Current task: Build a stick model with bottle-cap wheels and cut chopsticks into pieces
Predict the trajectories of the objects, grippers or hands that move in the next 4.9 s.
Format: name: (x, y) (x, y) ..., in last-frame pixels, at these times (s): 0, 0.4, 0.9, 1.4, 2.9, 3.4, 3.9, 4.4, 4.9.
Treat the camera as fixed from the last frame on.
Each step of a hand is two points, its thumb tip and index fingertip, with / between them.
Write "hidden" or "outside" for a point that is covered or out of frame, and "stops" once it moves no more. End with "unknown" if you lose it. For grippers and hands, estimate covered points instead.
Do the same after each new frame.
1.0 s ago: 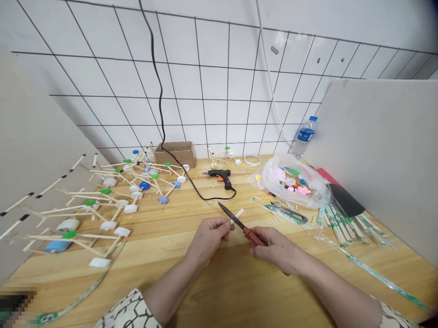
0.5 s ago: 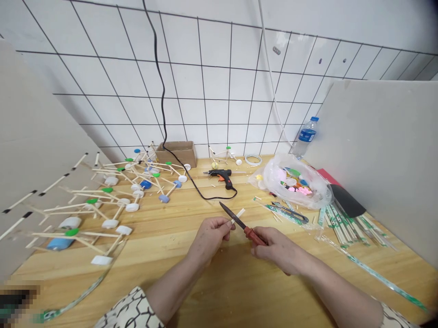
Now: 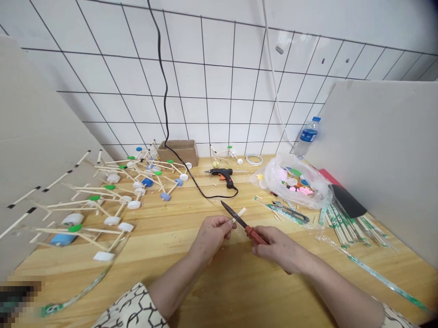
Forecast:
right hand: (255, 250)/(261, 246) (256, 251)/(262, 247) (256, 253)/(261, 249) (251, 256)/(257, 254) (254, 257)/(256, 255) (257, 258)/(256, 256) (257, 259)/(249, 244) (254, 259)/(260, 260) (255, 263)/(260, 260)

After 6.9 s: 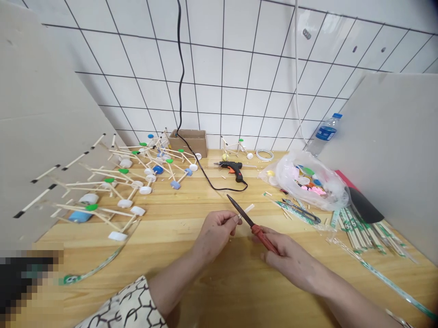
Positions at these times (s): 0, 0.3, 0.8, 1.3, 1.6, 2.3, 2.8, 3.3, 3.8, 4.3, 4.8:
red-handled long-nose pliers: (255, 229) (255, 228) (255, 228) (255, 228) (255, 228) (255, 228) (254, 228) (245, 224) (249, 226) stops
wooden chopstick: (240, 216) (240, 217) (240, 216) (240, 215) (240, 216) (240, 216) (239, 216) (232, 212) (236, 216) stops
wooden chopstick: (239, 215) (239, 216) (239, 215) (239, 214) (239, 215) (239, 215) (238, 215) (230, 211) (235, 215) stops
left hand: (240, 217)/(242, 226) (241, 216)/(242, 226) (241, 215)/(242, 225) (240, 216)/(242, 225) (241, 216)/(243, 226) (241, 217)/(243, 226) (241, 216)/(241, 227) (235, 212)/(233, 221) (238, 217)/(237, 225) stops
right hand: (267, 255)/(257, 256) (266, 256)/(259, 257) (266, 255)/(263, 255) (268, 255)/(260, 255) (267, 255)/(263, 256) (267, 256)/(254, 253) (259, 250)/(261, 247) (246, 243)/(248, 225) (252, 251)/(248, 233) (256, 252)/(251, 241) (258, 253)/(255, 245)

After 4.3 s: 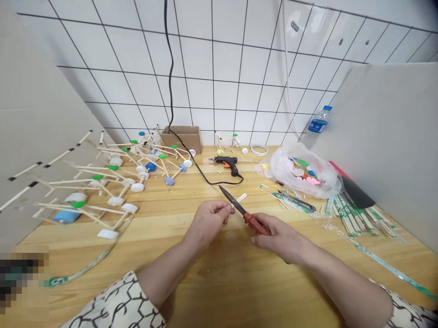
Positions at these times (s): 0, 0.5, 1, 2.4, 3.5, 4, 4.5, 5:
red-handled long-nose pliers: (247, 217) (248, 218) (248, 218) (241, 216) (240, 216) (239, 216) stops
wooden chopstick: (233, 206) (234, 206) (234, 206) (226, 208) stops
wooden chopstick: (232, 205) (233, 205) (233, 205) (225, 207) stops
left hand: (235, 208)/(235, 216) (234, 207)/(236, 215) (235, 209)/(235, 217) (225, 210)/(227, 218) (223, 211)/(225, 220) stops
right hand: (253, 240)/(248, 231) (256, 241)/(252, 234) (255, 240)/(256, 235) (253, 236)/(248, 230) (253, 236)/(247, 231) stops

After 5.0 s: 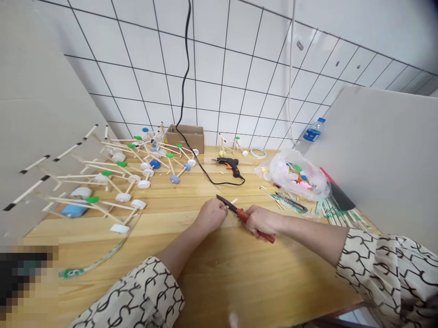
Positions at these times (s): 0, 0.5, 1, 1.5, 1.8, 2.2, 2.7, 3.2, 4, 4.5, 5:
red-handled long-nose pliers: (242, 215) (242, 215) (242, 216) (242, 215) (242, 215) (241, 215) (245, 216) (246, 215) (250, 215) (255, 210) (253, 211)
wooden chopstick: (227, 208) (228, 207) (228, 207) (227, 207) (227, 207) (226, 207) (231, 207) (232, 206) (232, 206) (221, 215) (219, 217)
wooden chopstick: (227, 207) (227, 206) (227, 207) (226, 206) (226, 206) (226, 206) (230, 206) (236, 203) (243, 192) (227, 185) (222, 195)
left hand: (225, 209)/(226, 219) (225, 209)/(227, 217) (225, 210)/(228, 217) (224, 209)/(227, 217) (224, 209)/(227, 217) (225, 210)/(227, 218) (228, 208)/(230, 214) (229, 205)/(232, 212) (233, 200)/(234, 209) (220, 191)/(221, 198) (215, 199)/(215, 204)
right hand: (255, 233)/(249, 228) (254, 233)/(247, 228) (251, 234)/(247, 230) (253, 234)/(247, 229) (252, 234)/(247, 229) (252, 234)/(249, 229) (254, 237)/(252, 230) (255, 234)/(253, 229) (263, 238)/(255, 230) (269, 232)/(258, 225) (267, 232)/(256, 226)

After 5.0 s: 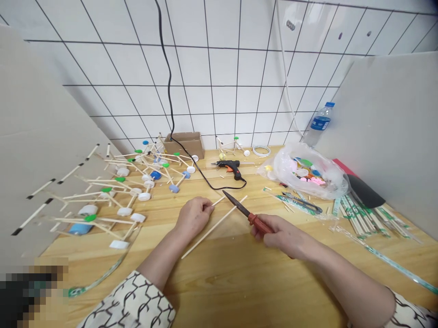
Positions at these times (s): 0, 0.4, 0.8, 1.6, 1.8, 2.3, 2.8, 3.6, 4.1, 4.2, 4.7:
red-handled long-nose pliers: (253, 219) (250, 220) (249, 222) (255, 232) (254, 231) (256, 234) (260, 226) (263, 227) (259, 226) (259, 226) (261, 234)
wooden chopstick: (214, 228) (215, 229) (229, 212) (236, 222) (235, 223) (226, 225) (204, 206) (209, 203) (212, 204) (211, 205) (222, 216)
wooden chopstick: (214, 204) (192, 230) (192, 230) (192, 230) (192, 230) (192, 230) (215, 213) (227, 200) (233, 203) (232, 203) (246, 217)
left hand: (214, 207)/(215, 212) (226, 206)/(225, 215) (236, 213)/(234, 223) (236, 224)/(235, 236) (233, 225)/(235, 237) (229, 224)/(227, 231) (210, 215)/(206, 218) (221, 203)/(221, 205) (226, 204)/(224, 210) (227, 204)/(224, 210) (236, 218)/(234, 227)
right hand: (269, 243)/(256, 236) (266, 245)/(257, 237) (264, 246)/(257, 239) (268, 256)/(266, 248) (269, 257)/(263, 248) (270, 253)/(264, 249) (272, 246)/(259, 241) (279, 249)/(257, 238) (280, 252)/(254, 236) (278, 254)/(254, 237) (278, 261)/(262, 256)

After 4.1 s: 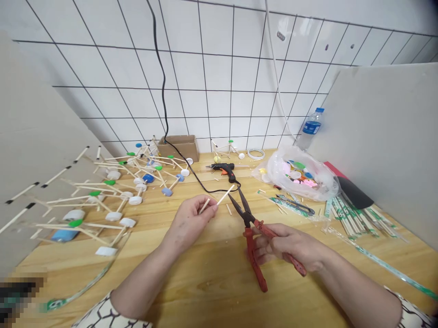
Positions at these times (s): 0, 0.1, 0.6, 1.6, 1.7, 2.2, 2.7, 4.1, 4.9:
red-handled long-nose pliers: (252, 228) (251, 229) (253, 237) (253, 236) (253, 236) (254, 236) (252, 235) (244, 241) (244, 239)
wooden chopstick: (204, 207) (203, 207) (214, 219) (221, 227) (222, 227) (223, 226) (222, 225) (221, 233) (206, 218)
wooden chopstick: (218, 202) (217, 203) (230, 216) (231, 223) (230, 223) (228, 224) (228, 226) (213, 244) (189, 227)
left hand: (219, 206)/(216, 212) (219, 206)/(216, 213) (228, 220)/(226, 229) (229, 227)/(228, 239) (229, 227)/(228, 239) (228, 227)/(226, 239) (228, 226)/(226, 237) (218, 233)/(221, 239) (205, 219)/(205, 226)
right hand: (271, 254)/(247, 238) (270, 256)/(247, 240) (269, 263)/(254, 259) (273, 264)/(256, 259) (273, 264)/(256, 260) (271, 262)/(259, 261) (270, 264)/(263, 259) (260, 261)/(249, 255) (251, 256)/(251, 258)

